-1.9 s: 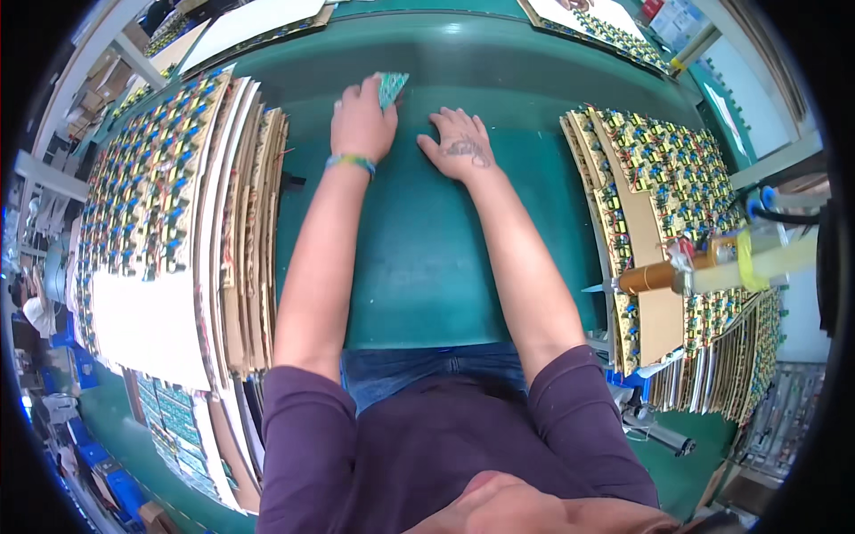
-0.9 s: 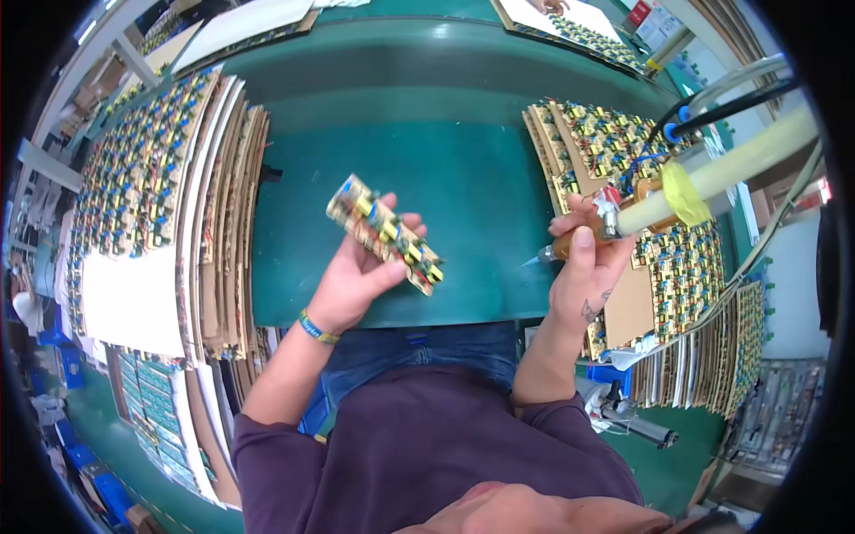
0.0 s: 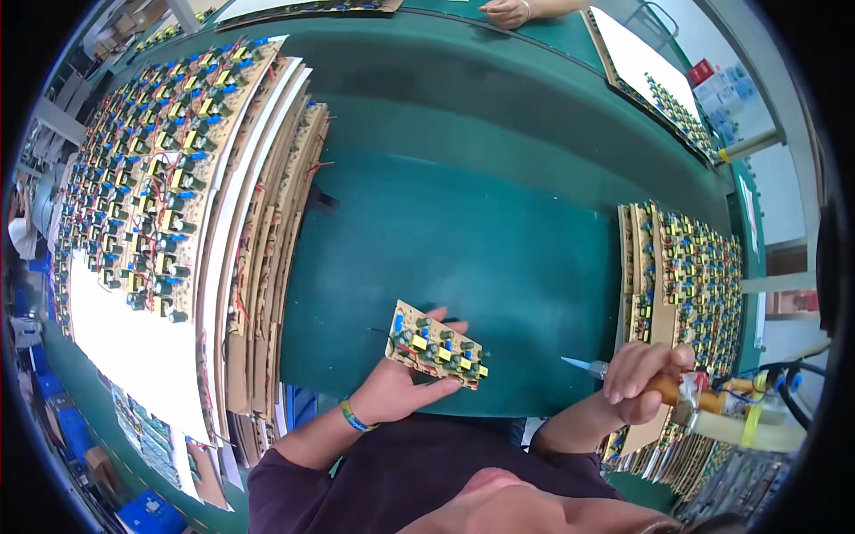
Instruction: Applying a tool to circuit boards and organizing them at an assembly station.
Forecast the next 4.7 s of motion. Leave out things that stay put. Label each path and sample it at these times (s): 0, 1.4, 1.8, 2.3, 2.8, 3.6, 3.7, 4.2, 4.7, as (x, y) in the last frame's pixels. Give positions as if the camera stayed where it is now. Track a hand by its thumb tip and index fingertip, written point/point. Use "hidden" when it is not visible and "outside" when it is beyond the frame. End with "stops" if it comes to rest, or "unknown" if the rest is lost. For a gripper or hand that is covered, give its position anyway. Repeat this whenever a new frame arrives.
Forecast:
circuit board with yellow components: (436, 347) (461, 372) (472, 396) (480, 415) (479, 418) (469, 414) (469, 414) (468, 413) (470, 428)
glue dispenser with blue nozzle: (671, 391) (661, 476) (659, 488) (642, 516) (639, 517) (636, 517) (633, 518) (634, 517) (638, 504)
left hand: (456, 383)/(464, 344) (476, 402)/(470, 341) (485, 423)/(482, 365) (493, 443)/(493, 382) (492, 446)/(493, 386) (481, 441)/(475, 380) (481, 439)/(473, 381) (479, 440)/(474, 379) (481, 449)/(480, 397)
right hand: (652, 400)/(684, 347) (656, 468)/(677, 409) (666, 473)/(688, 407) (643, 501)/(663, 441) (639, 510)/(662, 431) (641, 510)/(654, 442) (642, 510)/(650, 448) (641, 513)/(659, 437) (644, 496)/(658, 425)

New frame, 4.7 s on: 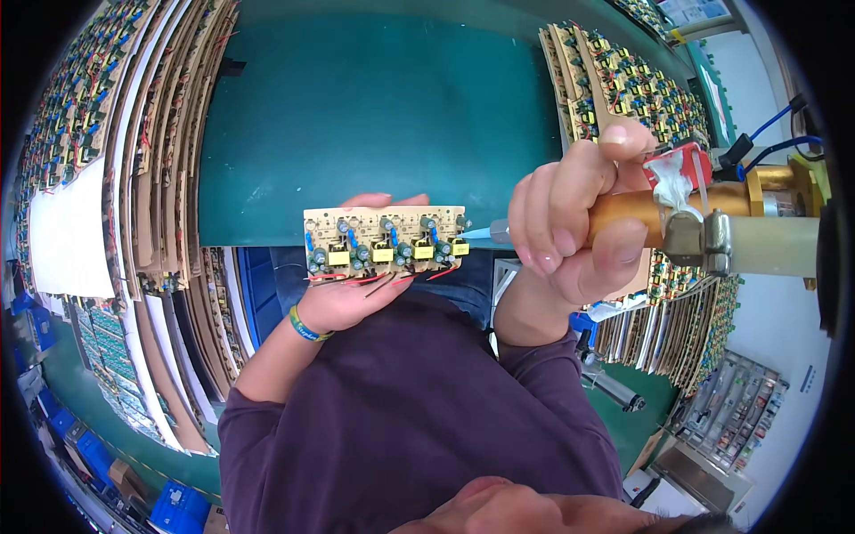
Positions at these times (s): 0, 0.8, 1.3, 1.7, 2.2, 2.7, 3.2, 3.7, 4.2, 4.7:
circuit board with yellow components: (386, 242) (390, 239) (402, 247) (402, 244) (352, 178) (344, 159) (385, 178) (397, 215) (403, 223) (398, 223)
glue dispenser with blue nozzle: (639, 222) (647, 220) (629, 230) (636, 230) (634, 120) (615, 88) (635, 123) (619, 197) (620, 212) (627, 212)
left hand: (410, 275)/(389, 196) (414, 272)/(398, 197) (425, 282)/(414, 204) (422, 279)/(414, 202) (384, 214)/(357, 138) (370, 202)/(352, 119) (408, 209)/(389, 148) (425, 248)/(407, 178) (429, 264)/(415, 188) (426, 258)/(409, 183)
right hand: (647, 245)/(607, 108) (663, 250)/(617, 89) (634, 261)/(595, 131) (636, 268)/(598, 127) (638, 142)/(616, 52) (613, 114)/(610, 54) (644, 136)/(609, 44) (631, 222)/(571, 59) (632, 243)/(566, 76) (644, 246)/(584, 52)

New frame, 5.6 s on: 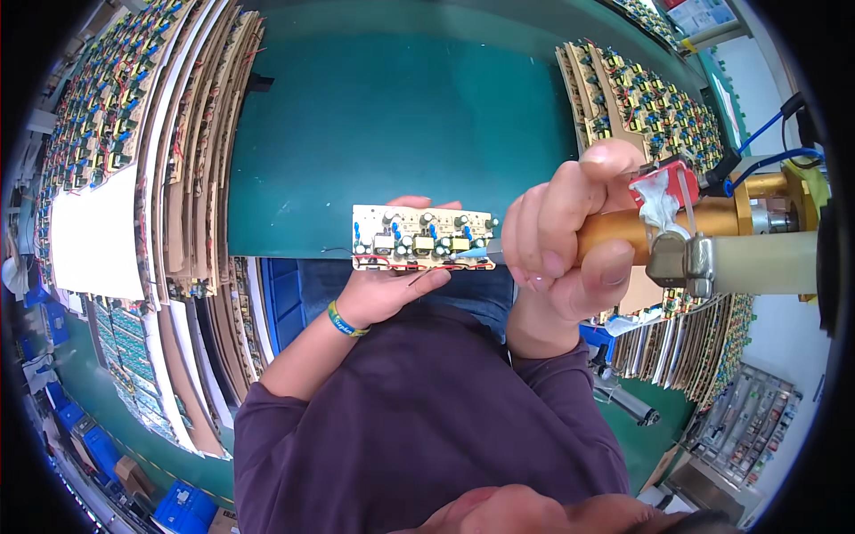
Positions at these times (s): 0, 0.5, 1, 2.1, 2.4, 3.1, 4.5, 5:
circuit board with yellow components: (422, 238) (435, 250) (443, 257) (436, 243) (438, 242) (441, 245) (454, 247) (454, 247)
glue dispenser with blue nozzle: (632, 239) (626, 233) (615, 235) (605, 254) (609, 250) (616, 241) (599, 253) (601, 253)
left hand: (449, 274)/(430, 201) (456, 286)/(445, 209) (457, 290)/(454, 217) (466, 283)/(449, 211) (467, 281)/(450, 210) (469, 285)/(456, 214) (480, 288)/(467, 216) (478, 289)/(468, 216)
right hand: (637, 268)/(587, 126) (638, 263)/(590, 100) (639, 267)/(580, 113) (627, 296)/(586, 145) unknown

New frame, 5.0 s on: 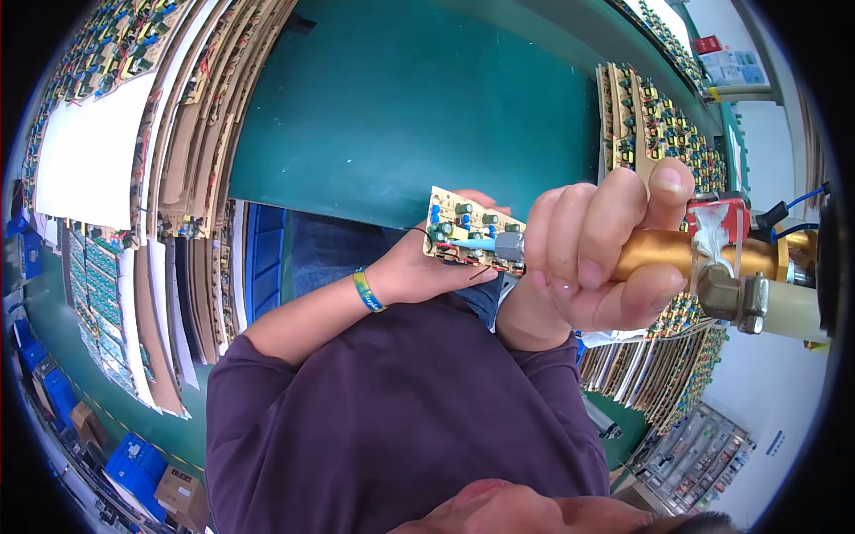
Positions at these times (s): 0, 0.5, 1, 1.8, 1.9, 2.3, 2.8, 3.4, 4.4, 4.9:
circuit board with yellow components: (476, 230) (475, 235) (478, 242) (478, 237) (477, 235) (475, 238) (472, 226) (189, 233) (40, 167) (45, 142)
glue dispenser with blue nozzle: (671, 256) (676, 240) (669, 248) (686, 253) (685, 260) (671, 272) (679, 252) (682, 164) (666, 142) (666, 146)
left hand: (492, 275)/(494, 202) (486, 277)/(495, 205) (481, 280)/(498, 211) (484, 276)/(495, 204) (484, 274)/(495, 203) (489, 278)/(500, 209) (495, 272)/(499, 199) (179, 303)/(186, 215) unknown
right hand: (685, 311)/(680, 160) (699, 282)/(681, 121) (686, 297)/(678, 145) (701, 302)/(696, 135) (701, 315)/(699, 146) (684, 327)/(685, 159) (695, 301)/(684, 106) (696, 152)/(693, 90) (670, 130)/(666, 81) (666, 129)/(661, 84)

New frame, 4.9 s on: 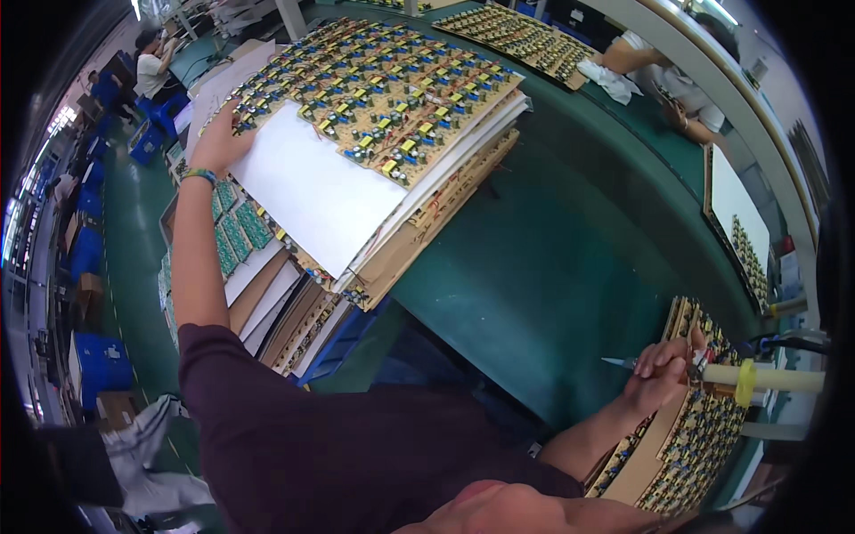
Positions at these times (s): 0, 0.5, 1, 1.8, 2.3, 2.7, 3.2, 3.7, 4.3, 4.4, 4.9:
glue dispenser with blue nozzle: (681, 372) (683, 368) (688, 367) (680, 349) (679, 381) (686, 396) (683, 395) (680, 391) (658, 424) stops
circuit board with yellow components: hidden (542, 121) (542, 121) (542, 121) (542, 121) (529, 118) (613, 143) (610, 326) (529, 342) (528, 340) (536, 334)
left hand: (251, 133)/(238, 102) (221, 124)/(233, 101) (356, 347)/(362, 350) (387, 351)/(395, 341) (540, 345)/(558, 319) (536, 129)/(540, 102) (604, 154)/(608, 127) (593, 348)/(608, 290) (515, 356)/(527, 313) (515, 354)/(527, 312) (522, 357)/(533, 307)
right hand: (683, 362)/(698, 326) (683, 361)/(696, 326) (693, 353)/(706, 325) (687, 334)/(698, 305) (676, 363)/(693, 337) (687, 388)/(711, 364) (685, 393)/(709, 367) (682, 384)/(699, 349) (656, 429)/(677, 376) (656, 431)/(677, 377) (650, 424)/(672, 371)

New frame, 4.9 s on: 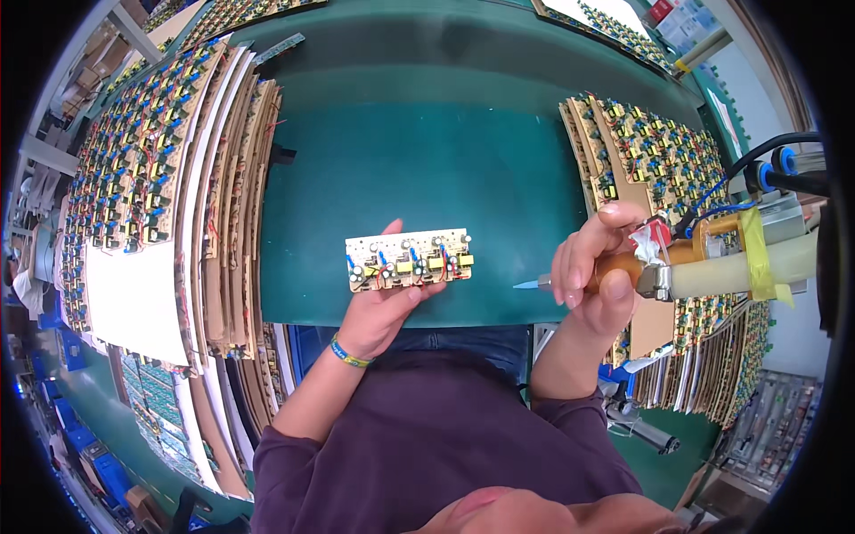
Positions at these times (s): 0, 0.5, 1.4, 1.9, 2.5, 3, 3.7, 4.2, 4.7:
glue dispenser with blue nozzle: (629, 274) (630, 233) (610, 277) (609, 273) (613, 274) (612, 272) (615, 256) (617, 259) (625, 261)
circuit board with yellow components: (409, 259) (421, 270) (431, 288) (431, 288) (427, 285) (428, 284) (432, 299) stops
left hand: (421, 288)/(401, 226) (433, 297)/(413, 236) (439, 313)/(423, 247) (437, 312)/(421, 248) (429, 304)/(418, 250) (431, 305)/(418, 249) (445, 331)/(423, 260) unknown
right hand: (621, 285)/(607, 193) (628, 231)/(595, 139) (603, 289)/(565, 180) (613, 297)/(586, 151) (617, 295)/(586, 187) (619, 293)/(583, 184) (621, 271)/(583, 172) (625, 271)/(585, 182) (634, 276)/(594, 166)

